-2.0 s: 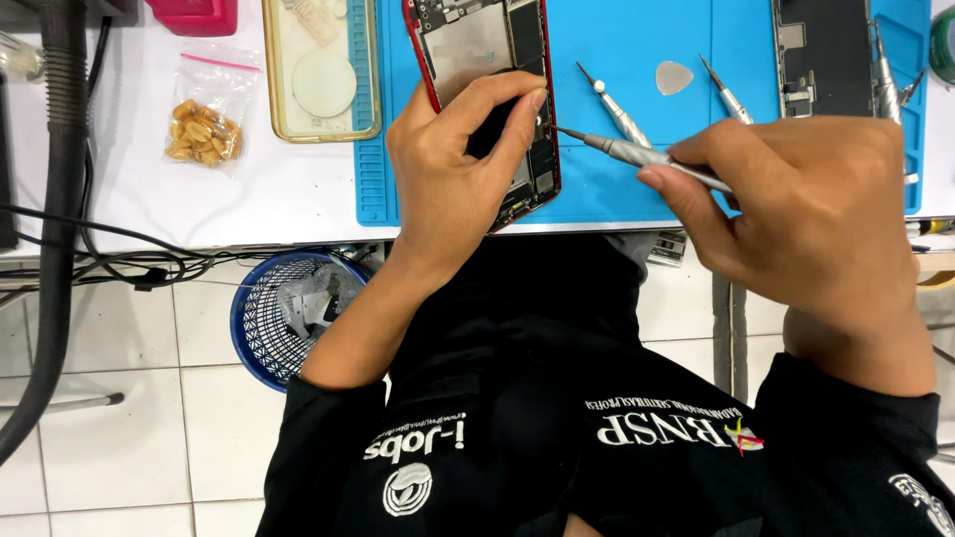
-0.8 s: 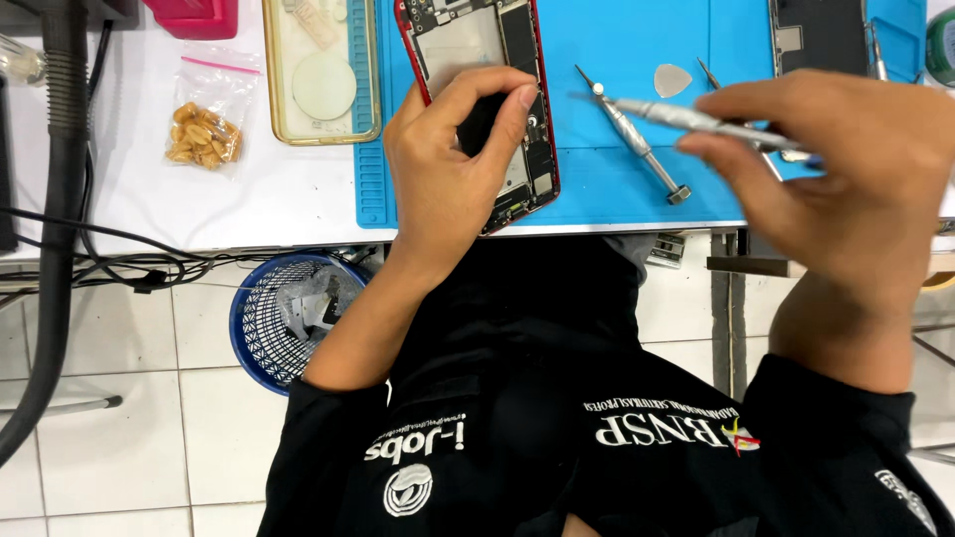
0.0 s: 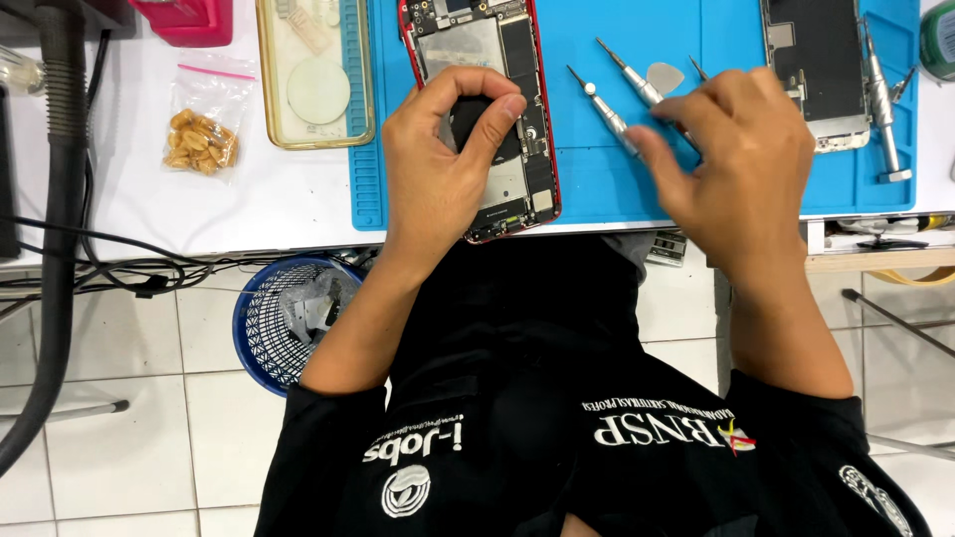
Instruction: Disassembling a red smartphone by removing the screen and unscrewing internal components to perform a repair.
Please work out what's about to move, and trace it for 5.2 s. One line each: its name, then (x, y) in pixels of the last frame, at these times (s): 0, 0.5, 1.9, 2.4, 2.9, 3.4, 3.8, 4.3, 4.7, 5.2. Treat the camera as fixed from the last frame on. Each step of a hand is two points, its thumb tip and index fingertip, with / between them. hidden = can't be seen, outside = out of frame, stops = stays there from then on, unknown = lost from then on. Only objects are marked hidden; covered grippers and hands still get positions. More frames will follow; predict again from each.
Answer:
red smartphone chassis: (482, 107) (495, 118) (508, 122) (502, 127) (505, 129) (508, 132) (509, 134) (508, 134) (488, 129) (485, 131)
silver screwdriver with gray cap: (621, 130) (634, 160) (636, 160) (659, 177) (654, 188) (660, 185) (660, 183) (657, 181) (686, 161) (605, 140)
left hand: (516, 96)/(514, 101) (527, 111)/(524, 112) (539, 133)/(542, 98) (534, 118)/(537, 110) (533, 125)/(540, 117) (533, 127)/(541, 123) (534, 128)/(544, 125) (533, 126)/(543, 123) (514, 118)/(524, 106) (494, 120)/(509, 103)
right hand: (627, 122)/(659, 112) (639, 171)/(637, 148) (635, 172)/(641, 152) (708, 167)/(679, 197) (660, 205)/(671, 194) (676, 189)/(716, 214) (648, 204)/(693, 190) (646, 179)/(674, 176) (685, 170)/(707, 155) (605, 144)/(618, 148)

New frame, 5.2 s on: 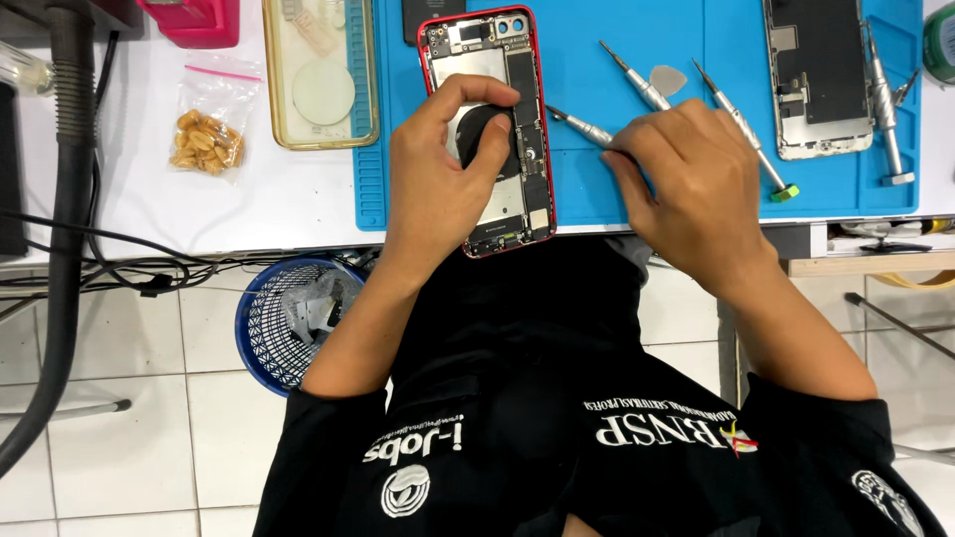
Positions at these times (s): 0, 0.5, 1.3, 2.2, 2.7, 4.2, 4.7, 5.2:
red smartphone chassis: (489, 131) (480, 130) (482, 130) (489, 134) (493, 135) (493, 145) (493, 148) (504, 159)
silver screwdriver with blue cap: (657, 101) (646, 81) (661, 6) (661, 14) outside outside outside (620, 53)
left hand: (499, 121)/(514, 104) (487, 119)/(499, 104) (492, 118)/(501, 106) (498, 118)/(504, 105) (503, 115)/(508, 102) (496, 124)/(482, 74) (497, 123)/(487, 73) (507, 138)/(504, 93)
right hand: (608, 145)/(622, 150) (647, 85)/(673, 82) (655, 8)/outside (642, 18)/(667, 4) (646, 11)/(673, 2) outside outside (566, 81)/(566, 77)

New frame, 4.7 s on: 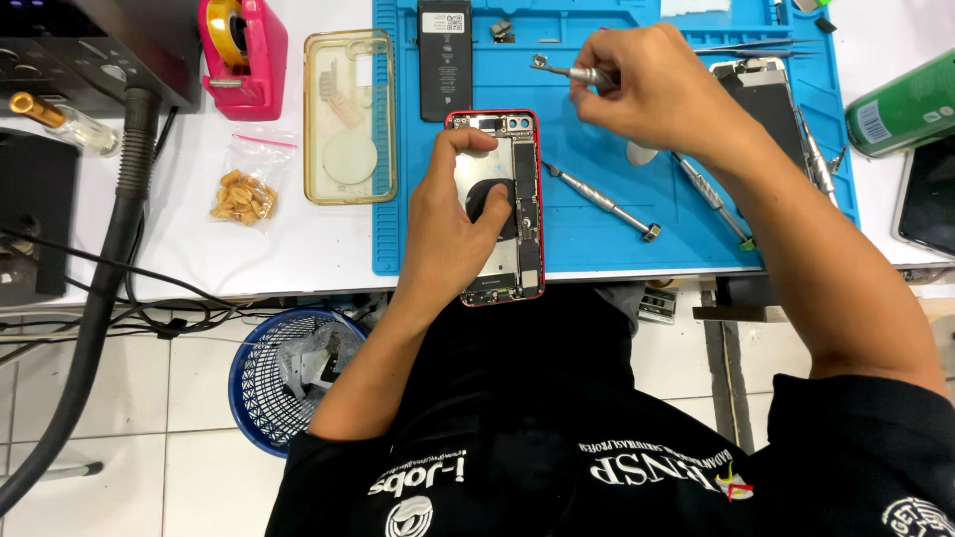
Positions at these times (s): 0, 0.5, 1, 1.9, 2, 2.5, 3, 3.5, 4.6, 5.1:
red smartphone chassis: (495, 207) (505, 216) (505, 217) (502, 216) (502, 216) (503, 218) (508, 226) stops
silver screwdriver with blue cap: (592, 75) (596, 138) (586, 136) (652, 154) (668, 159) (657, 158) (654, 204) (644, 205) (638, 204) (634, 158)
left hand: (499, 188)/(491, 149) (508, 200)/(505, 165) (506, 202)/(509, 168) (506, 201)/(501, 165) (505, 199)/(505, 161) (530, 193)/(504, 166) (536, 209)/(518, 173) stops
right hand: (577, 92)/(585, 89) (555, 156)/(555, 153) (553, 158)/(550, 151) (636, 154)/(665, 146) (656, 160)/(679, 149) (655, 158)/(686, 132) (633, 195)/(641, 189) (620, 196)/(629, 189) (612, 195)/(623, 188) (593, 155)/(603, 155)

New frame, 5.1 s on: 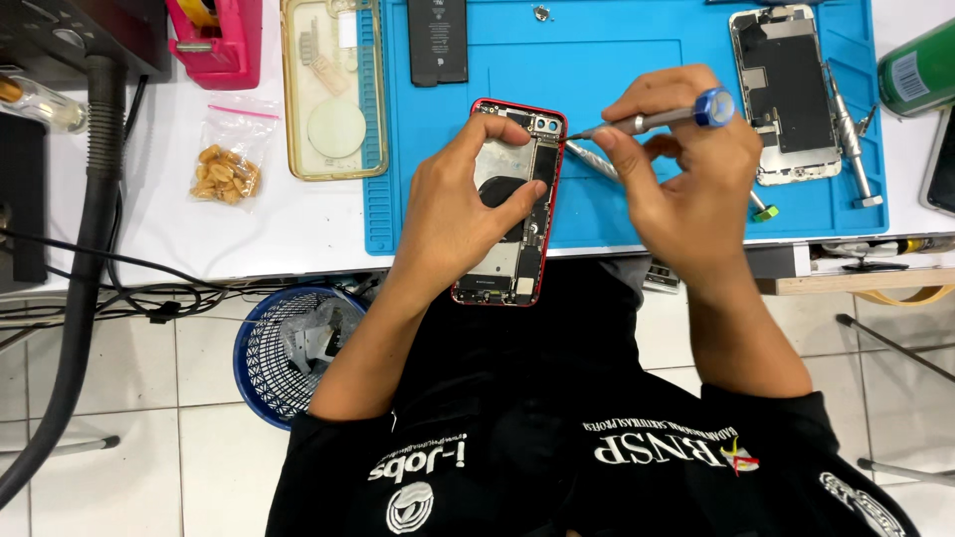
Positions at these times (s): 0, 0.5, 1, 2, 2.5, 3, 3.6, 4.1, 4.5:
red smartphone chassis: (507, 203) (509, 203) (508, 204) (508, 205) (510, 205) (511, 206) (496, 224) (503, 207) (504, 213)
silver screwdriver with blue cap: (645, 122) (642, 107) (652, 109) (634, 104) (649, 117) (748, 145) (747, 134) (649, 183) (663, 160)
silver screwdriver with gray cap: (601, 166) (601, 166) (601, 166) (601, 166) (601, 166) (601, 166) (601, 166) (603, 166) (611, 146)
left hand: (539, 184)/(520, 145) (538, 184)/(519, 145) (538, 185)/(520, 146) (537, 186)/(520, 146) (534, 163)/(513, 109) (500, 131)/(505, 108) (483, 139)/(486, 124) (486, 132)/(488, 96) (482, 137)/(489, 108)
right hand: (598, 119)/(610, 119) (592, 124)/(643, 72) (597, 123)/(704, 113) (626, 127)/(636, 93) (629, 138)/(654, 118) (741, 101)/(719, 145) (708, 124)/(679, 113) (612, 180)/(636, 170) (627, 160)/(658, 151)

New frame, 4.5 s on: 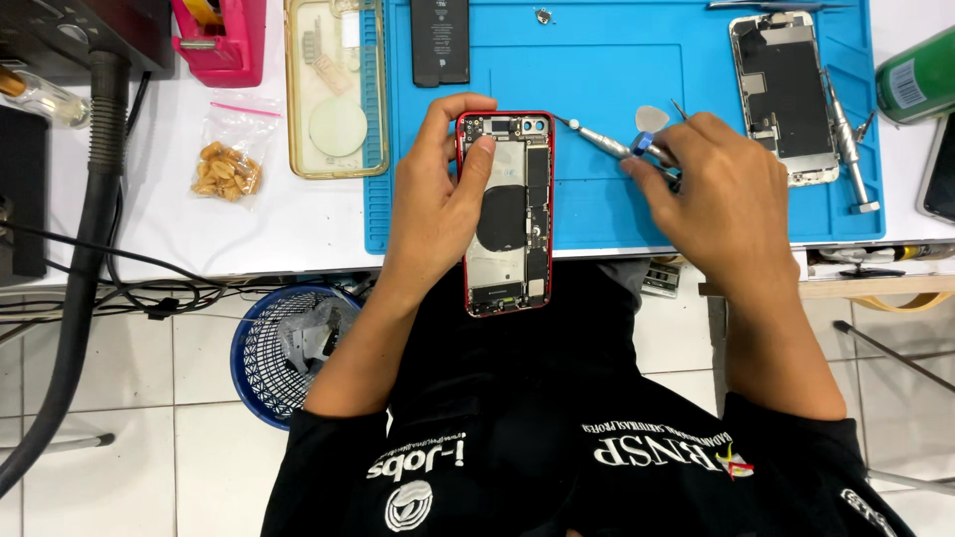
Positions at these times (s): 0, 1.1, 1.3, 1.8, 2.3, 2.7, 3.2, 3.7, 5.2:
red smartphone chassis: (507, 213) (505, 220) (506, 221) (503, 221) (500, 223) (500, 224) (499, 230) stops
silver screwdriver with blue cap: (666, 163) outside outside (611, 65) (584, 95) (584, 98) (571, 121) (586, 181) (586, 203)
tiny dark metal bracket: hidden (542, 9) (541, 10) (558, 110) (526, 138) (525, 140) (516, 146) (520, 150) hidden
left hand: (487, 137)/(494, 108) (486, 142)/(494, 112) (485, 143)/(493, 112) (486, 144)/(498, 107) (490, 149)/(504, 119) (491, 151)/(504, 120) (509, 153)/(497, 135) (509, 156)/(493, 145) (514, 165)/(510, 138)
right hand: (631, 162)/(661, 153) (546, 9)/(562, 7) (544, 7)/(553, 6) (560, 105)/(577, 117) (528, 134)/(565, 144) (526, 138)/(538, 140) (524, 141)/(534, 143) (568, 163)/(527, 148) (554, 190)/(533, 155)

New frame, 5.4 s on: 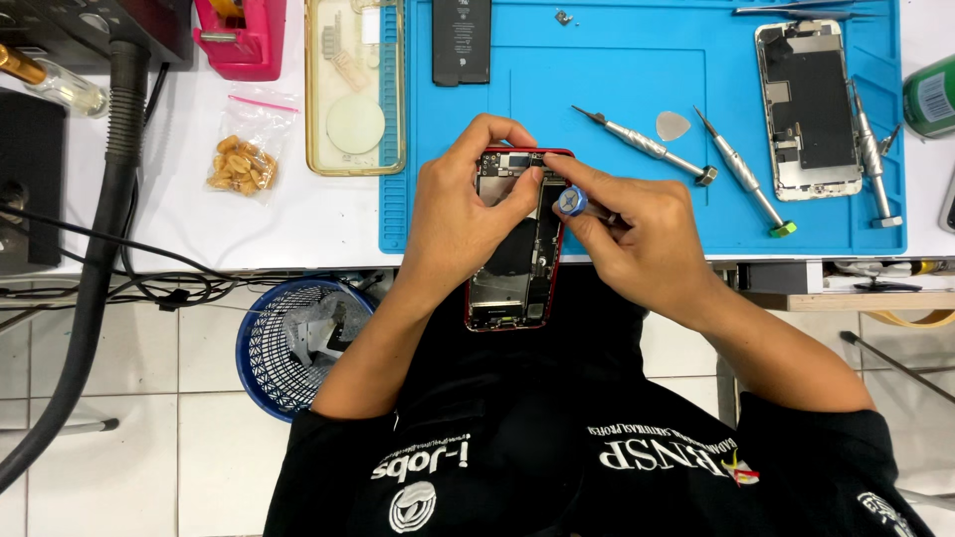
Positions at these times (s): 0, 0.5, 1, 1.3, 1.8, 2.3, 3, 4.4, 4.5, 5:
silver screwdriver with blue cap: (604, 213) (590, 216) (574, 216) (573, 218) (571, 217) (580, 218) (704, 24) (688, 84) (679, 90) (653, 101)
left hand: (536, 173)/(531, 145) (537, 176)/(533, 150) (536, 179)/(538, 152) (538, 179)/(540, 152) (530, 176)/(539, 155) (525, 176)/(532, 159) (524, 172)/(537, 165) (518, 151)/(525, 138) (517, 149)/(528, 146) (525, 147)/(524, 153)
right hand: (566, 204)/(552, 160) (581, 198)/(544, 156) (578, 202)/(545, 168) (573, 200)/(548, 168) (568, 204)/(546, 173) (586, 206)/(545, 176) outside (715, 68)/(682, 73) (695, 80)/(667, 82) (668, 92)/(643, 92)

